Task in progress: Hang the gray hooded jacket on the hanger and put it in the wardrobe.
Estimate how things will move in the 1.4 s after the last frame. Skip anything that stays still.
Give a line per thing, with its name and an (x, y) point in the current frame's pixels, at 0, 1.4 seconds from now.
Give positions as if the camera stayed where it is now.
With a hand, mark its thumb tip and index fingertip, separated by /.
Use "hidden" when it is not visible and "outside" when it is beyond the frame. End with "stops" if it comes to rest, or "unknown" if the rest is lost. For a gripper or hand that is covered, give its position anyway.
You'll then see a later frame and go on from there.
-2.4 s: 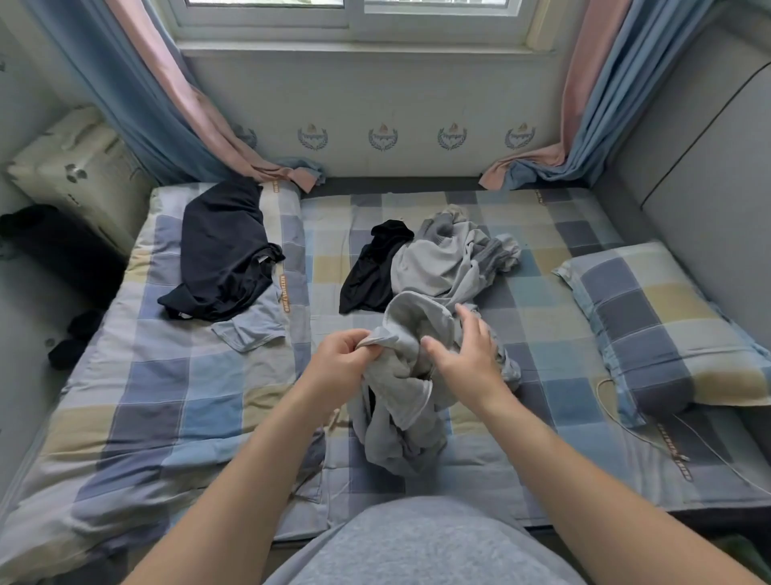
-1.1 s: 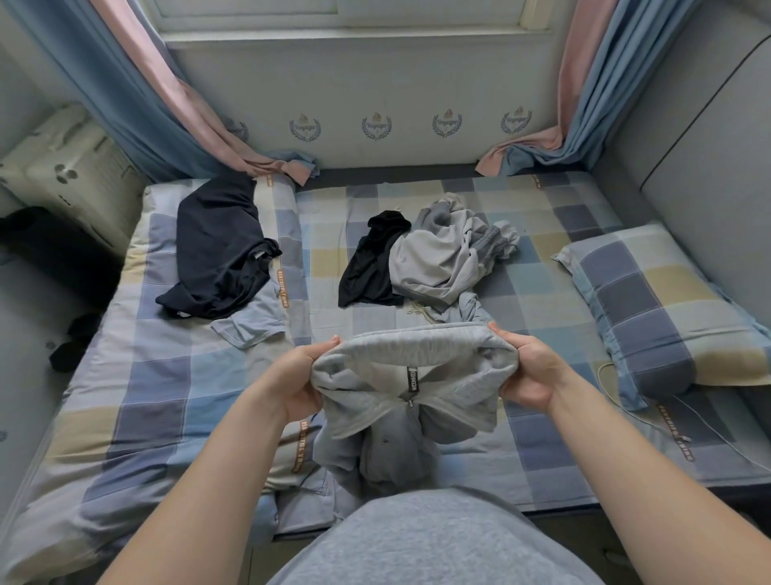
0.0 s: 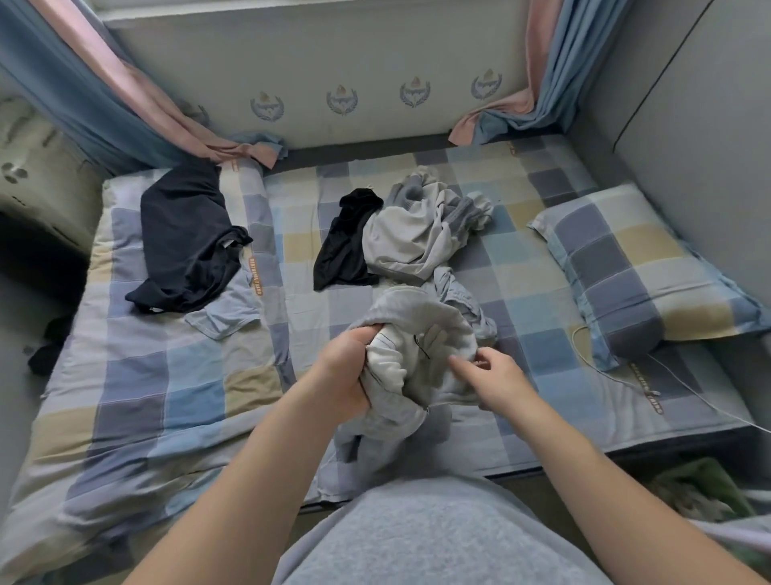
gray zip jacket with navy stripes: (404, 380) outside
left hand: (382, 337)/(401, 346) outside
right hand: (445, 358)/(459, 367) outside

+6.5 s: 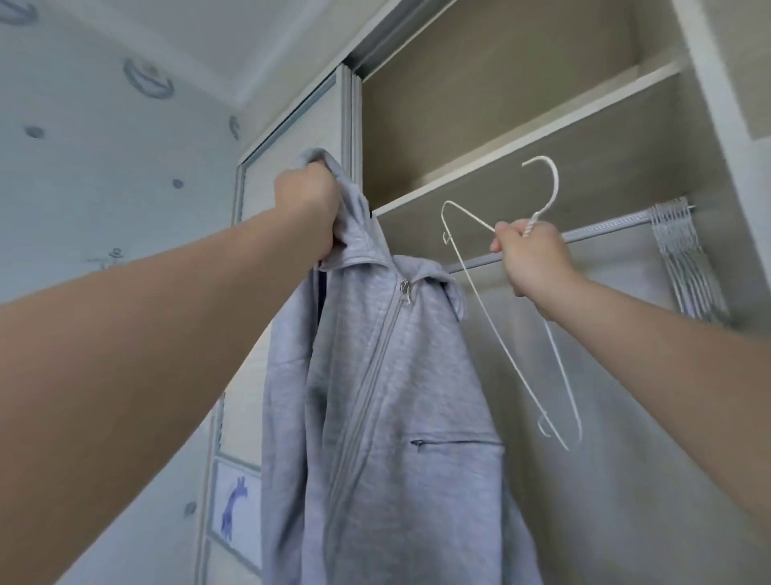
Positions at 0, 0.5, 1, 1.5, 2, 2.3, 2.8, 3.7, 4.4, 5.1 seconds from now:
gray zip jacket with navy stripes: (385, 410) outside hidden hidden hidden hidden hidden hidden hidden hidden
white wire hanger: (518, 283) (331, 379) hidden hidden hidden hidden hidden hidden hidden hidden
left hand: (313, 156)/(321, 173) outside unknown
right hand: (502, 227)/(494, 251) (295, 246)/(283, 291) unknown

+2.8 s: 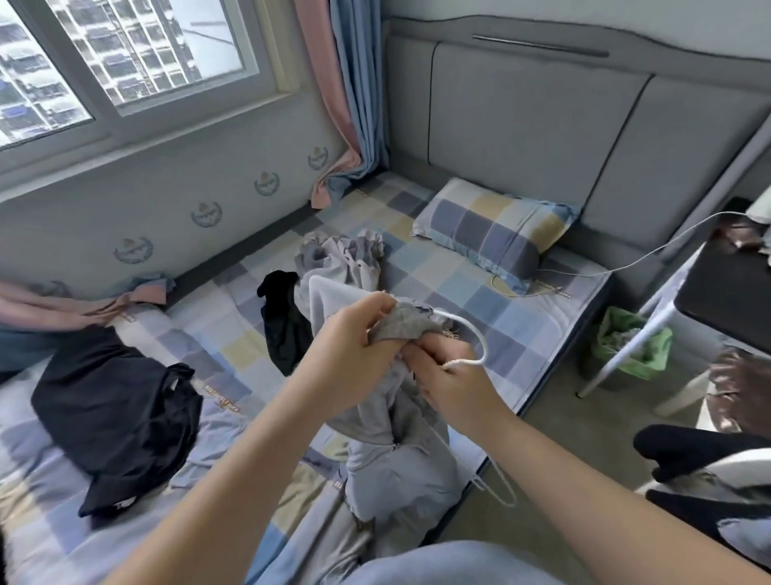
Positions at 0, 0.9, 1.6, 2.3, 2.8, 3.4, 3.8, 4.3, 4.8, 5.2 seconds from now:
gray zip jacket with navy stripes: (392, 440) (385, 436) (382, 435) (374, 412) (370, 415) (371, 415) (392, 425) (422, 431) (424, 440) (435, 431)
white wire hanger: (446, 380) (413, 334) (387, 303) (350, 321) (331, 326) (335, 334) (395, 340) (426, 340) (464, 344) (459, 348)
left hand: (404, 331)/(408, 325) (372, 321)/(361, 343) (352, 294)/(343, 326) (318, 320)/(307, 348) (290, 334)/(285, 359) (314, 326)/(309, 352) (382, 337)/(347, 361) (416, 339)/(381, 358) (405, 337)/(389, 325) (344, 337)/(349, 334)
right hand: (404, 344)/(408, 373) (462, 326)/(474, 354) (410, 400)/(402, 374) (471, 362)/(484, 365) (479, 333)/(493, 328) (497, 330)/(507, 324) (457, 336)/(441, 334) (441, 342)/(455, 349) (448, 318)/(454, 345) (450, 333)/(439, 356)

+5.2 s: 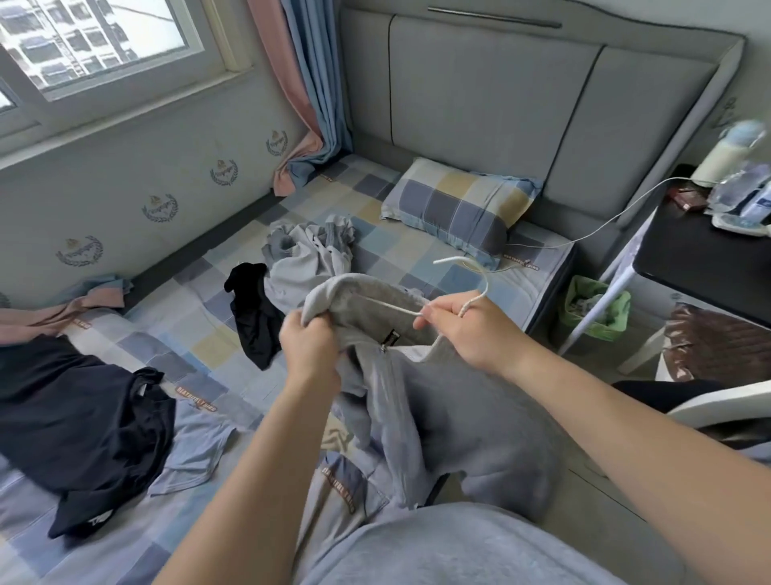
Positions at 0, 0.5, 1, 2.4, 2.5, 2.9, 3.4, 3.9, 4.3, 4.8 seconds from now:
gray zip jacket with navy stripes: (422, 404) (409, 401) (419, 416) (410, 406) (413, 409) (427, 411) (427, 409) (388, 387) (381, 379) (395, 379)
white wire hanger: (440, 320) (439, 325) (471, 327) (475, 325) (476, 331) (472, 332) (432, 304) (378, 277) (369, 275) (356, 251)
left hand: (321, 320)/(327, 317) (350, 277)/(371, 265) (413, 369)/(422, 324) (346, 297)/(339, 326) (349, 301)/(352, 319) (362, 303)/(374, 310) (358, 293)/(370, 302) (300, 291)/(327, 287) (290, 288)/(321, 282) (285, 282)/(310, 272)
right hand: (430, 306)/(420, 329) (425, 311)/(423, 340) (439, 309)/(439, 340) (458, 315)/(462, 348) (457, 319)/(461, 350) (456, 320)/(465, 353) (448, 293)/(442, 297) (516, 323)/(513, 327) (521, 336)/(504, 335) (517, 310)/(511, 313)

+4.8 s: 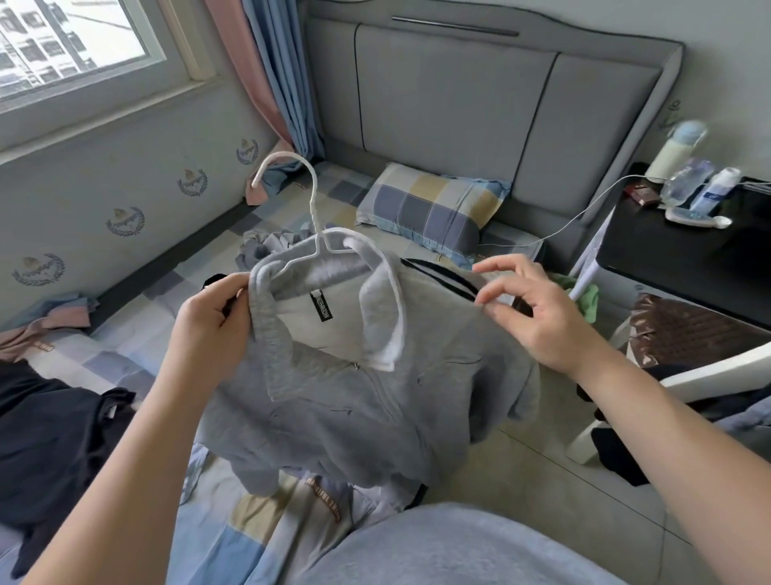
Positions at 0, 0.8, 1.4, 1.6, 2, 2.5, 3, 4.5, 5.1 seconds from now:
gray zip jacket with navy stripes: (367, 380) (389, 386) (407, 372) (422, 381) (509, 410) outside outside hidden hidden
white wire hanger: (323, 256) (394, 277) (417, 275) (437, 275) (576, 324) outside hidden hidden hidden
left hand: (253, 290)/(278, 279) (311, 275)/(321, 275) (355, 234)/(342, 263) (367, 254)/(374, 256) (507, 303)/(498, 313) outside outside unknown
right hand: (482, 306)/(476, 309) (448, 295)/(454, 319) (467, 306)/(478, 338) (488, 308)/(504, 339) (619, 381)/(619, 403) outside unknown

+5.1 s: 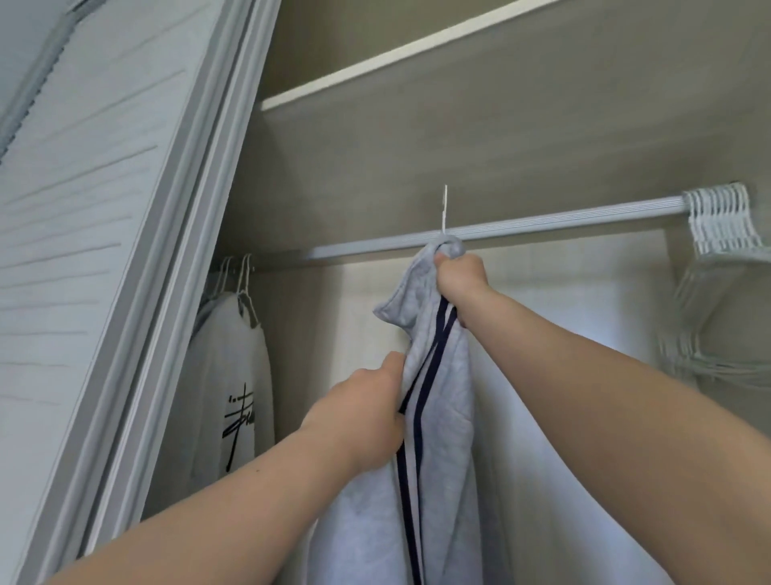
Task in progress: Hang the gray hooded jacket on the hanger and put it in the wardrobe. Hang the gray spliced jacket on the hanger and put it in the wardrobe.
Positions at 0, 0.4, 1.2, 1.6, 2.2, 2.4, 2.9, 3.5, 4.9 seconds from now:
gray zip jacket with navy stripes: (416, 422) (418, 441) (341, 478) (281, 469) (241, 464) (241, 475) (250, 501) hidden hidden
white wire hanger: (443, 235) (429, 273) (388, 284) (322, 289) (275, 299) (279, 302) (275, 292) hidden hidden
left hand: (395, 406)/(394, 385) (389, 421)/(397, 402) (301, 442)/(306, 431) (219, 433)/(244, 414) (200, 422)/(214, 405) (201, 439)/(226, 408) (91, 436)/(113, 358) unknown
right hand: (440, 251)/(442, 268) (429, 296)/(441, 310) (383, 334)/(393, 344) (318, 335)/(323, 344) (270, 347)/(261, 351) (259, 353)/(258, 351) (219, 322)/(240, 281) unknown

